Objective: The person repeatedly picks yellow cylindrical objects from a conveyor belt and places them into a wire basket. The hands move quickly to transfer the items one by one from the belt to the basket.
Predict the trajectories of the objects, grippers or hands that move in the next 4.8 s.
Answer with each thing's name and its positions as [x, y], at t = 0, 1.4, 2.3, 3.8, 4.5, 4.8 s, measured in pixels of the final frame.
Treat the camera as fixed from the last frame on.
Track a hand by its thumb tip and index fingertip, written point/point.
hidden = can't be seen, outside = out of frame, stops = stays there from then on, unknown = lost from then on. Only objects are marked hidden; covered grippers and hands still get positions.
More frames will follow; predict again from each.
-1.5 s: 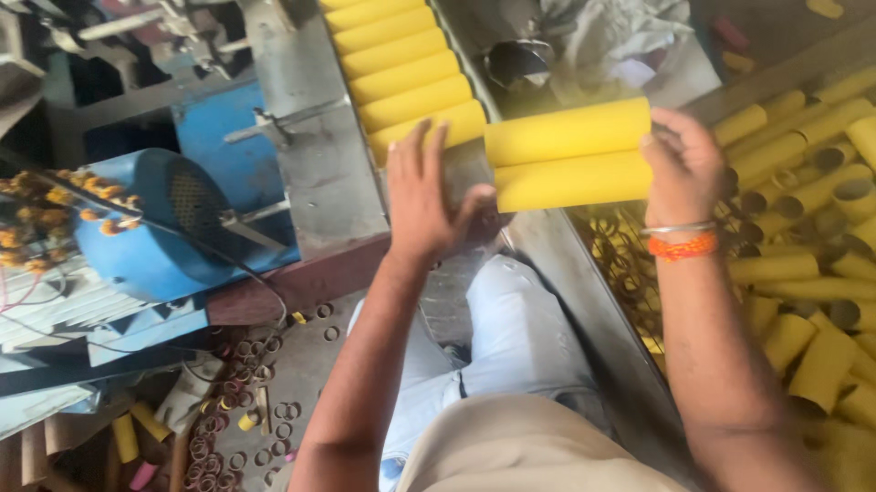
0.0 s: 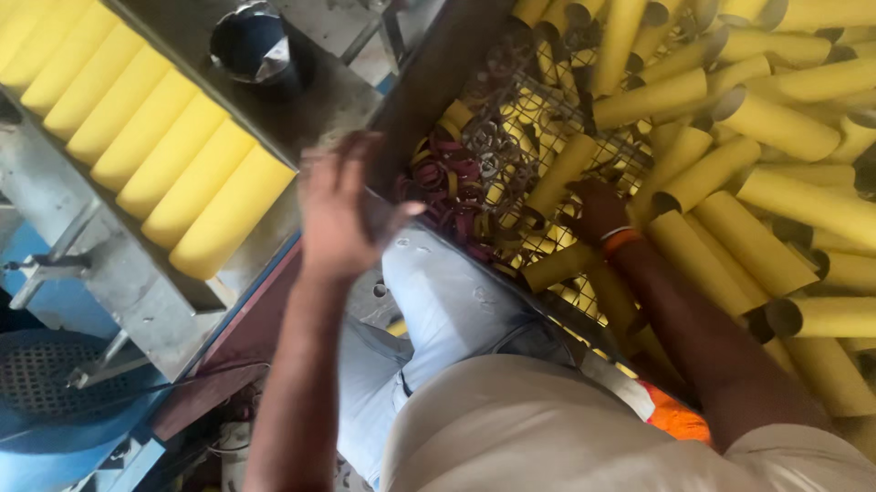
pair of yellow tubes: hidden [513, 113] [270, 193] [184, 168] stops
pair of yellow tubes: hidden hidden hidden [553, 140] [313, 183] [267, 203]
left hand: [420, 206]/[369, 138] [416, 215]/[383, 171] [316, 243]/[225, 166] [462, 215]/[435, 158] [283, 291]/[256, 281] [233, 267]/[142, 243]
right hand: [559, 214]/[566, 183] [613, 83]/[604, 69] [412, 115]/[394, 109] [628, 100]/[615, 85] [393, 118]/[386, 94] [333, 133]/[313, 119]

